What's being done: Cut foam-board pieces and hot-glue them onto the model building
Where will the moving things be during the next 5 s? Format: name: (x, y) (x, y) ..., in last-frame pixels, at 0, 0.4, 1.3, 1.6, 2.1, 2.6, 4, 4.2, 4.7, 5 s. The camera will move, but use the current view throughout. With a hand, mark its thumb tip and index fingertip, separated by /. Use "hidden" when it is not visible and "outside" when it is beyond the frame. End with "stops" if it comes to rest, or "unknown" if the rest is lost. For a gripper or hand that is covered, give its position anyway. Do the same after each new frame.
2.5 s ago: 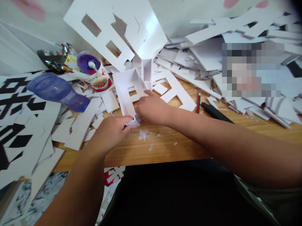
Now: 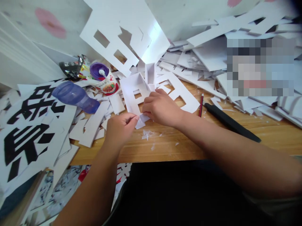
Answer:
left hand: (136, 117)/(137, 121) (136, 118)/(136, 120) (181, 152)/(172, 156) (182, 147)/(174, 154) (180, 153)/(177, 159) (170, 164)/(168, 164) (166, 146)/(163, 157) unknown
right hand: (144, 110)/(146, 114) (144, 111)/(145, 114) (187, 163)/(183, 157) (188, 154)/(181, 152) (184, 153)/(177, 157) (175, 141)/(173, 146) (185, 128)/(187, 134) (228, 122)/(216, 118) outside outside

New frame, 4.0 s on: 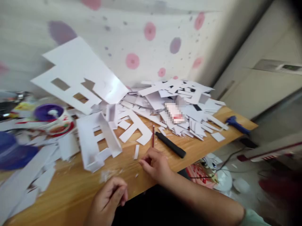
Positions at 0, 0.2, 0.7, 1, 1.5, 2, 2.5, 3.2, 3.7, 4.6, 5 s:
small square foam-board piece: (218, 136) (218, 136) (219, 136) (214, 136) (142, 169) (120, 165) (112, 155) (110, 157) stops
right hand: (142, 159)/(144, 164) (169, 147)/(161, 145) (218, 139)/(221, 135) (216, 141)/(220, 129) (151, 176)/(143, 162) (128, 161)/(123, 157) (118, 156)/(117, 158) (116, 159)/(113, 158) (117, 160)/(113, 159) stops

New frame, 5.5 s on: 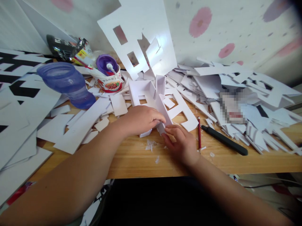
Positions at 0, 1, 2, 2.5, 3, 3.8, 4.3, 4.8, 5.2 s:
small square foam-board piece: (161, 129) (161, 131) (166, 148) (171, 143) (161, 129) (161, 130) (161, 129) (161, 128) (210, 115)
left hand: (157, 120)/(165, 124) (157, 121)/(164, 124) (159, 120)/(162, 122) (159, 120)/(161, 123) (158, 119)/(160, 123) (158, 120)/(162, 124) (159, 120)/(163, 122) (159, 120)/(163, 122) (159, 122)/(159, 119)
right hand: (165, 134)/(164, 133) (170, 135)/(167, 132) (169, 153)/(161, 143) (178, 141)/(172, 137) (169, 130)/(165, 128) (166, 135)/(163, 132) (167, 133)/(162, 132) (167, 133)/(163, 132) (222, 115)/(218, 111)

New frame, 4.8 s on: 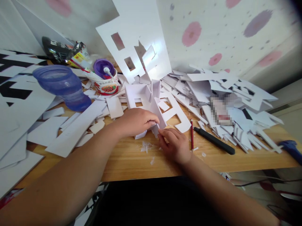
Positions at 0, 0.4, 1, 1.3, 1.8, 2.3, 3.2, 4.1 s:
white foam-board model building: (150, 105) (153, 103) (158, 112) (168, 130) hidden hidden (167, 130) (166, 129)
small square foam-board piece: (155, 131) (201, 118) (212, 117) stops
black utility knife: (214, 141) (214, 141) (214, 138) (238, 146) (240, 141) (225, 129) (206, 172) (185, 167)
red pencil: (192, 135) (192, 135) (192, 135) (190, 137) (201, 127) stops
left hand: (154, 123)/(158, 125) (154, 125)/(153, 122) (141, 141)/(147, 136) (160, 173)/(165, 161) unknown
right hand: (161, 135)/(157, 134) (210, 117)/(207, 114) (215, 140)/(211, 134) (228, 150)/(224, 141) (225, 139)/(215, 132) (208, 124)/(207, 122) (213, 186)/(199, 158) (208, 186)/(194, 160)

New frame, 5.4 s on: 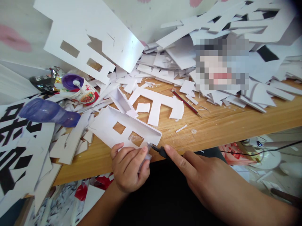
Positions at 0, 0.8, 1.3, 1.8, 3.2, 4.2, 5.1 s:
black utility knife: (163, 152) (163, 152) (163, 151) (163, 150) (165, 151) (210, 117) (210, 117)
left hand: (145, 157)/(148, 151) (145, 156)/(148, 150) (145, 157)/(148, 151) (144, 156)/(148, 151) (144, 157)/(147, 151) (146, 165)/(139, 158) (144, 162)/(142, 160)
right hand: (194, 171)/(167, 147) (192, 172)/(166, 144) (192, 171)/(164, 144) (192, 171)/(164, 144) (186, 169)/(167, 144) (168, 140)/(158, 132) (181, 154)/(181, 156)

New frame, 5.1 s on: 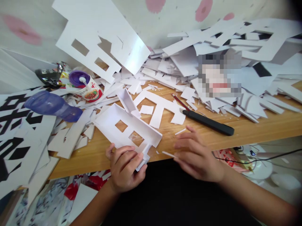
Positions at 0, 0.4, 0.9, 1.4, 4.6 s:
white foam-board model building: (134, 124) (134, 125) (134, 123) (131, 123) (134, 115)
thin foam-board sliver: (169, 154) (190, 127) (190, 127) (190, 127) hidden
left hand: (143, 161)/(142, 158) (144, 161)/(142, 162) (144, 161)/(143, 160) (144, 161)/(143, 161) (123, 149)/(125, 143)
right hand: (179, 155)/(179, 156) (185, 144)/(183, 139) (154, 154)/(146, 145) (148, 148)/(149, 152) (199, 153)/(184, 140)

